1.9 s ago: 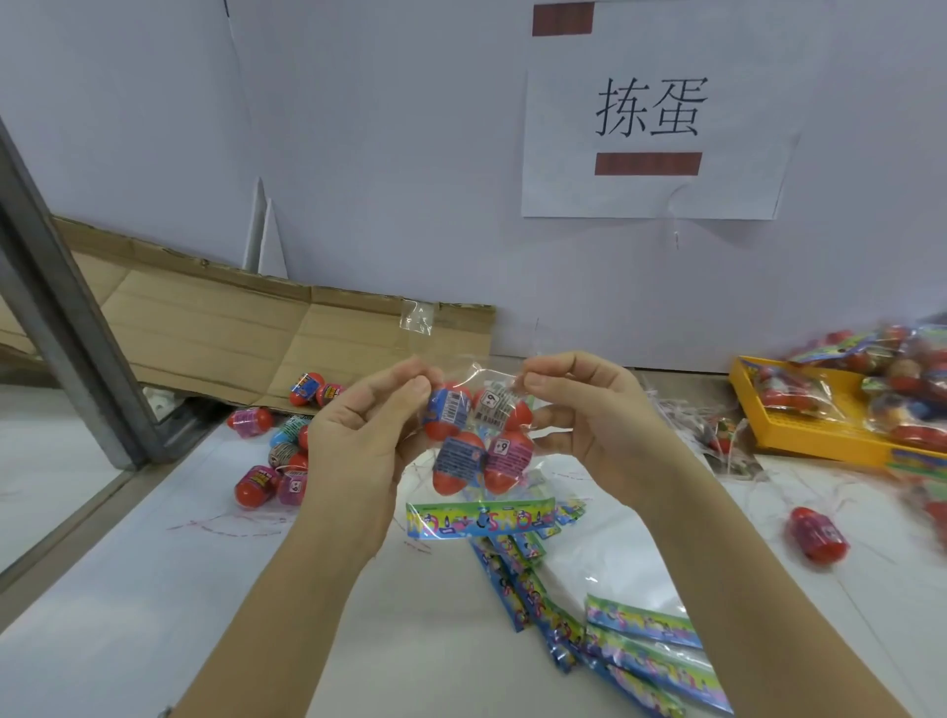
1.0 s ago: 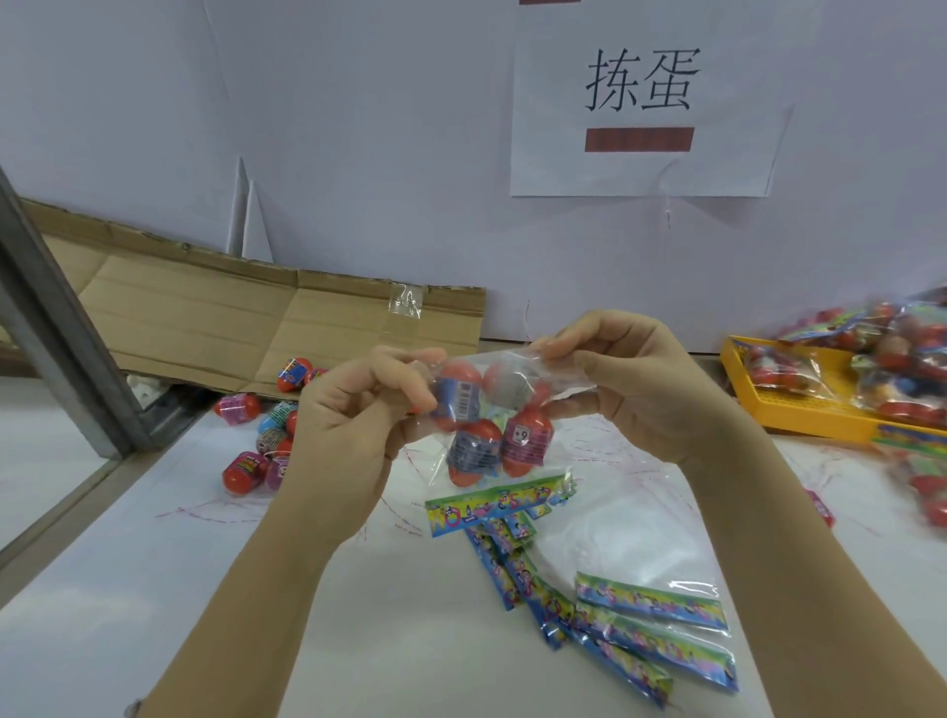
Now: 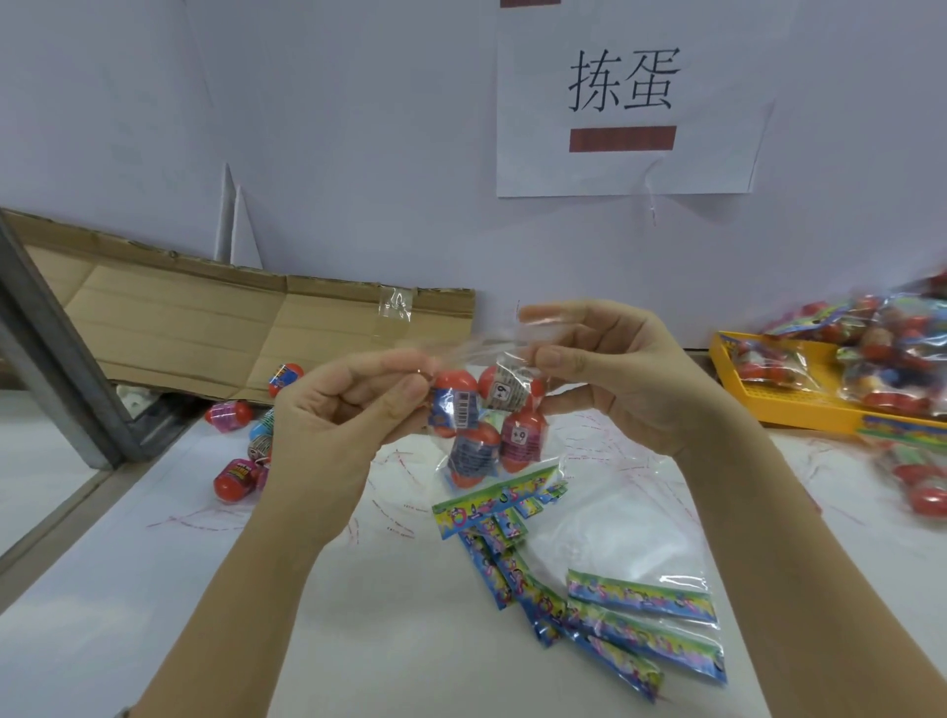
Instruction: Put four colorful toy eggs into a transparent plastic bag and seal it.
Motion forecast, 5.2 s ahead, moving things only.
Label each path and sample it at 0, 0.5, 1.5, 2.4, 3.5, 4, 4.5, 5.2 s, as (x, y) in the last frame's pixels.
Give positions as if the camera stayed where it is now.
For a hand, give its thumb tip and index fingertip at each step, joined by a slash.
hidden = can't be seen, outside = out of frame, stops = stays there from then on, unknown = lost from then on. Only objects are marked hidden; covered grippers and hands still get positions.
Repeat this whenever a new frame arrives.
clear bag prefilled with four toy eggs: (490, 431) (494, 434) (494, 425) (490, 396) (474, 318) outside hidden hidden
clear plastic bag with colorful header: hidden hidden hidden hidden hidden hidden (553, 508) (562, 491)
left hand: (425, 382)/(427, 354) (423, 388)/(436, 375) (456, 430)/(433, 415) (443, 411)/(445, 361) (476, 412)/(447, 353) unknown
right hand: (546, 363)/(520, 326) (552, 368)/(548, 363) (548, 372)/(543, 369) (550, 399)/(519, 366) (512, 352)/(513, 323) outside (715, 414)/(727, 362) (656, 451)/(643, 443)

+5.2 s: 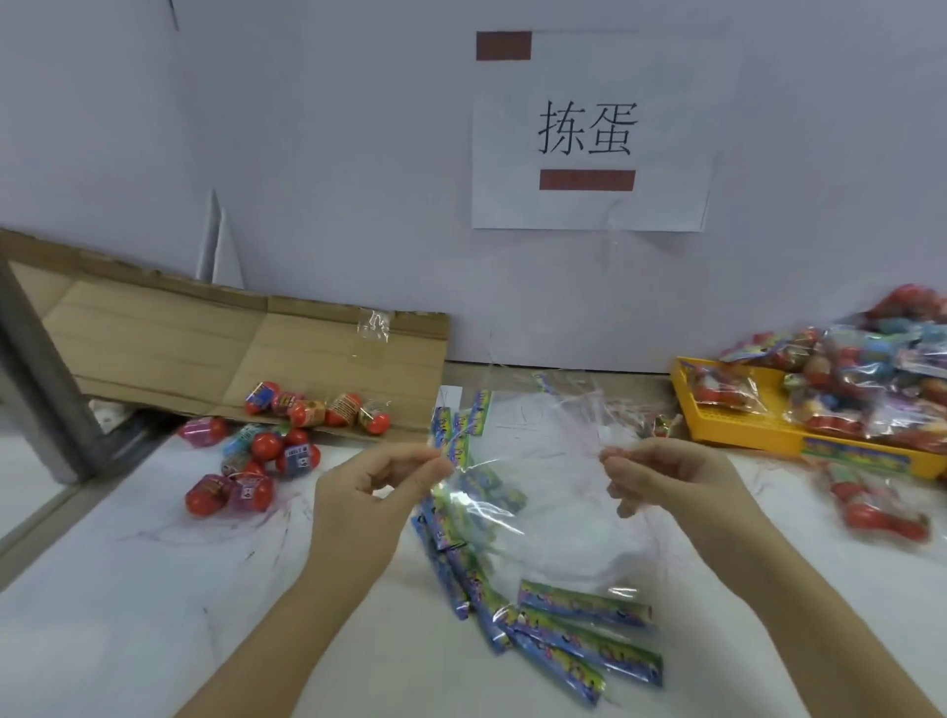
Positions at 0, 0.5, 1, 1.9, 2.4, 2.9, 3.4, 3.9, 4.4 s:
clear plastic bag with colorful header: (521, 503) (495, 502) (476, 510) (478, 495) (615, 425) (565, 441) (628, 412) (656, 405) (703, 376)
left hand: (445, 466)/(443, 448) (425, 454)/(423, 448) (417, 445)/(412, 439) (409, 433)/(417, 430) (467, 496)/(460, 456) (432, 471)/(424, 421) (397, 433)/(409, 424) (441, 431)/(470, 424) (466, 387)/(488, 384)
right hand: (607, 466)/(596, 460) (644, 418)/(638, 423) (674, 379)/(666, 388) (451, 553)/(460, 461) (627, 423)/(618, 419) (588, 436)/(576, 433) (629, 417)/(620, 414) (670, 405)/(666, 402) (673, 400)/(664, 399)

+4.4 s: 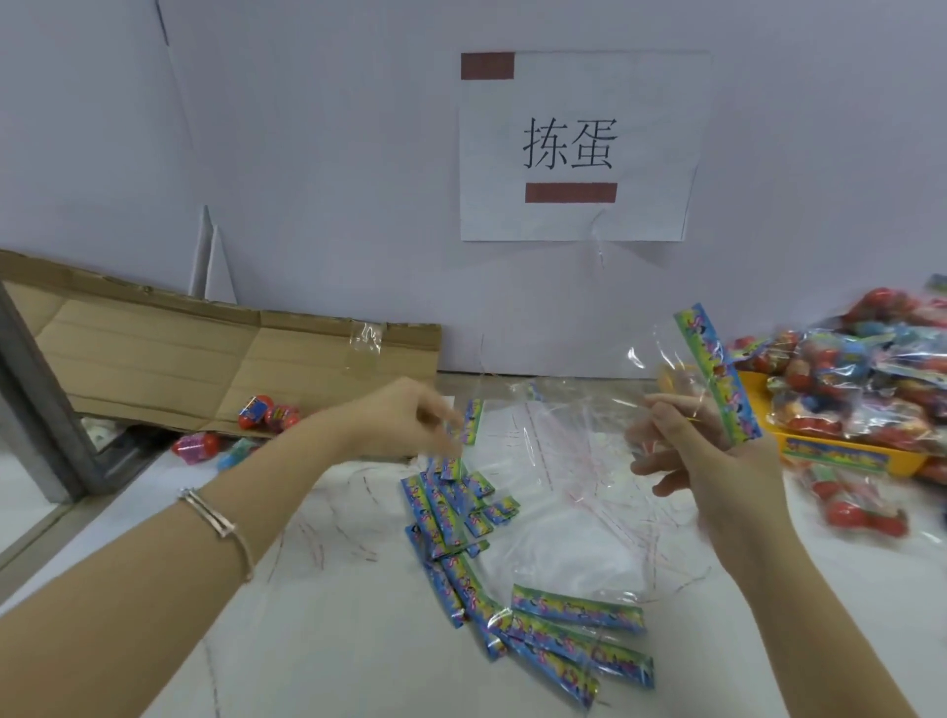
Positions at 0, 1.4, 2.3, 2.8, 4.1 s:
clear plastic bag with colorful header: (684, 382) (500, 516) (289, 413) (338, 416) (401, 439)
red toy egg with green-brown label: (365, 431) (365, 431) (365, 431) (419, 347) (367, 404)
left hand: (457, 398)/(479, 394) (461, 462)/(475, 477) (288, 388)/(296, 395) (349, 411)/(339, 398) (384, 412)/(398, 398)
right hand: (657, 406)/(648, 405) (506, 513)/(507, 455) (385, 407)/(377, 384) (429, 345)/(444, 330) (409, 373)/(436, 313)

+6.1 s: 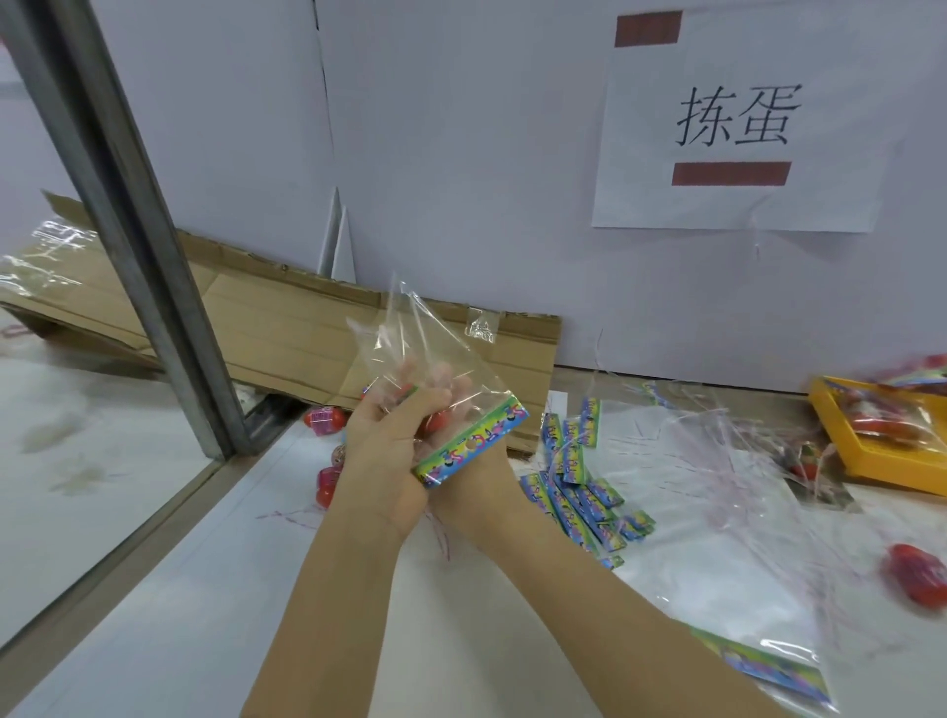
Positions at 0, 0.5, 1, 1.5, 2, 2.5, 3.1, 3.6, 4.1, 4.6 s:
clear plastic bag with colorful header: (436, 385) (461, 401) (558, 422) (601, 459) (604, 438) (607, 424) (603, 415) (568, 431) (575, 398) (585, 371)
red toy egg with green-brown label: (435, 420) (455, 415) (540, 438) (576, 468) (572, 458) (587, 441) (568, 452) (554, 459) (552, 435) (565, 385)
red toy egg with dark blue label: hidden (632, 376) (661, 354) (653, 401) (616, 439) (626, 436) (630, 450) (596, 451) (605, 425) (611, 406)
left hand: (434, 385)/(431, 373) (515, 436)/(491, 373) (559, 475)/(560, 402) (604, 502)/(606, 429) (608, 479)/(606, 414) (623, 460)/(611, 410) (609, 444)/(602, 412) (557, 475)/(569, 422) (550, 443)/(562, 397) (572, 417)/(570, 389)

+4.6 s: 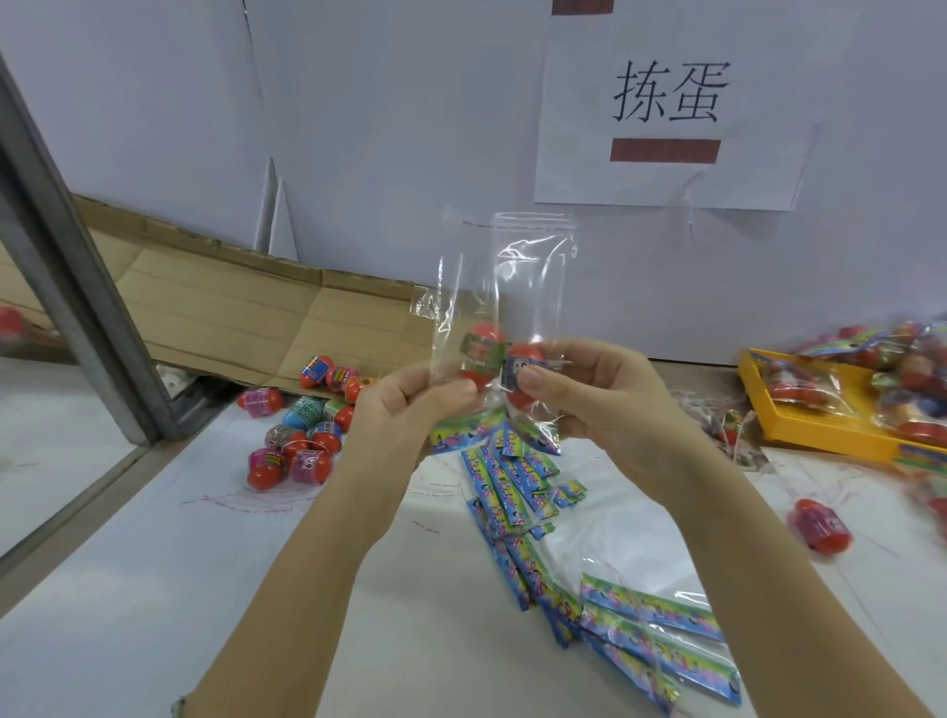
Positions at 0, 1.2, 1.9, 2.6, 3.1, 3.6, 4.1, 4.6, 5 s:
clear plastic bag with colorful header: (503, 340) (336, 327) (505, 388) (521, 425) (479, 389) (479, 396) (474, 389) (499, 411) (404, 376)
red toy egg with green-brown label: (481, 354) (326, 360) (472, 425) hidden hidden hidden (451, 429) (428, 436) (412, 441)
red toy egg with dark blue label: (524, 373) (367, 344) (514, 421) (502, 426) (493, 430) (498, 440) (497, 424) (514, 449) (422, 395)
red toy egg with magenta label: (311, 466) hidden (609, 238) (536, 399) (460, 375) (447, 391) (422, 366) (463, 365) (348, 346)
red toy egg with tan label: (396, 387) (396, 387) (396, 387) (396, 387) (396, 387) (396, 387) (396, 387) (396, 387) (431, 363)
left hand: (491, 386)/(492, 359) (359, 342)/(358, 315) (526, 439)/(504, 349) (548, 435)/(545, 391) (492, 395)/(491, 370) (505, 412)/(491, 379) (472, 378)/(471, 342) (504, 388)/(472, 323) (409, 365)/(382, 340)
right hand: (522, 380)/(504, 362) (341, 473)/(349, 455) (620, 263)/(618, 240) (535, 409)/(524, 378) (535, 330)/(488, 349) (489, 340)/(479, 353) (475, 405)/(481, 398) (477, 404)/(482, 415) (428, 374)/(416, 352)

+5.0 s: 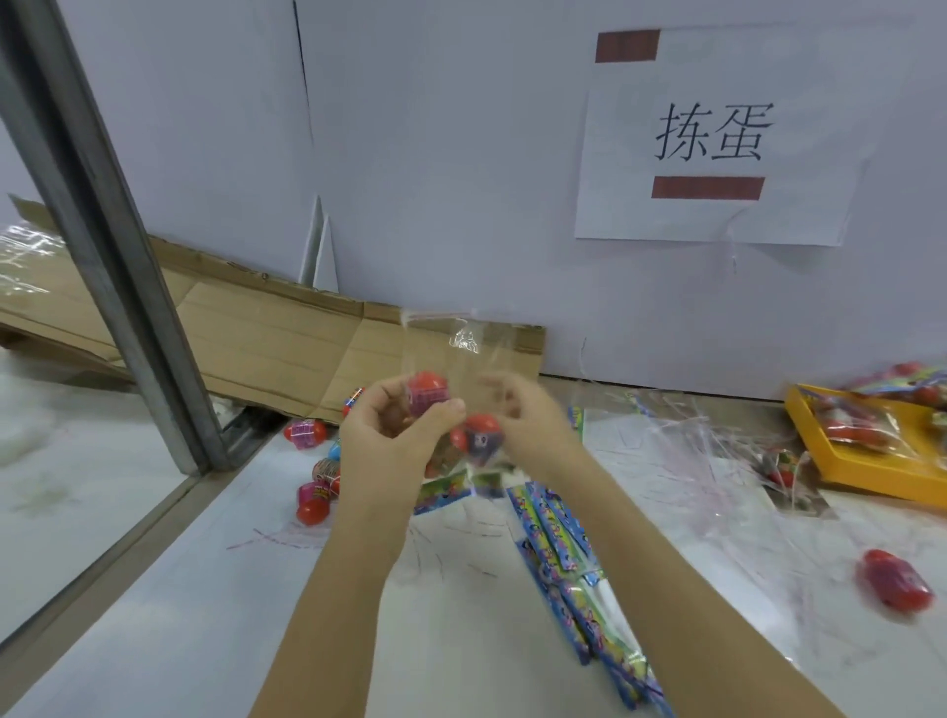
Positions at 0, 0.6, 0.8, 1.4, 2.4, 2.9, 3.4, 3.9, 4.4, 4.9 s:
clear plastic bag with colorful header: (456, 415) (458, 445) (514, 470) (542, 484) (544, 467) (543, 466) (544, 458) (540, 448) (543, 449) (552, 471)
red toy egg with green-brown label: (471, 484) (447, 489) (464, 496) (528, 523) (532, 517) (526, 516) (525, 502) (530, 492) (531, 488) (532, 516)
red toy egg with dark blue label: (479, 437) (475, 475) (527, 500) (569, 516) (577, 505) (573, 491) (574, 488) (578, 474) (580, 473) (578, 494)
red toy egg with magenta label: (426, 395) (433, 424) (487, 445) (521, 457) (519, 449) (523, 471) (518, 449) (522, 438) (520, 437) (530, 462)
red toy egg with tan label: (486, 399) (569, 354) (632, 328) (581, 407) (565, 436) (557, 431) (560, 426) (562, 413) (563, 414) (565, 433)
left hand: (467, 406)/(441, 381) (476, 411)/(465, 405) (535, 440)/(524, 418) (591, 463)/(565, 393) (576, 442)/(552, 379) (542, 426)/(554, 397) (506, 398)/(530, 388) (502, 397)/(515, 382) (473, 394)/(495, 384) (482, 407)/(489, 381)
right hand: (476, 411)/(464, 388) (548, 352)/(576, 321) (654, 334)/(645, 296) (584, 400)/(575, 384) (561, 402)/(580, 330) (550, 404)/(544, 406) (566, 393)/(559, 397) (580, 373)/(579, 387) (587, 370)/(587, 383) (570, 379)/(591, 355)

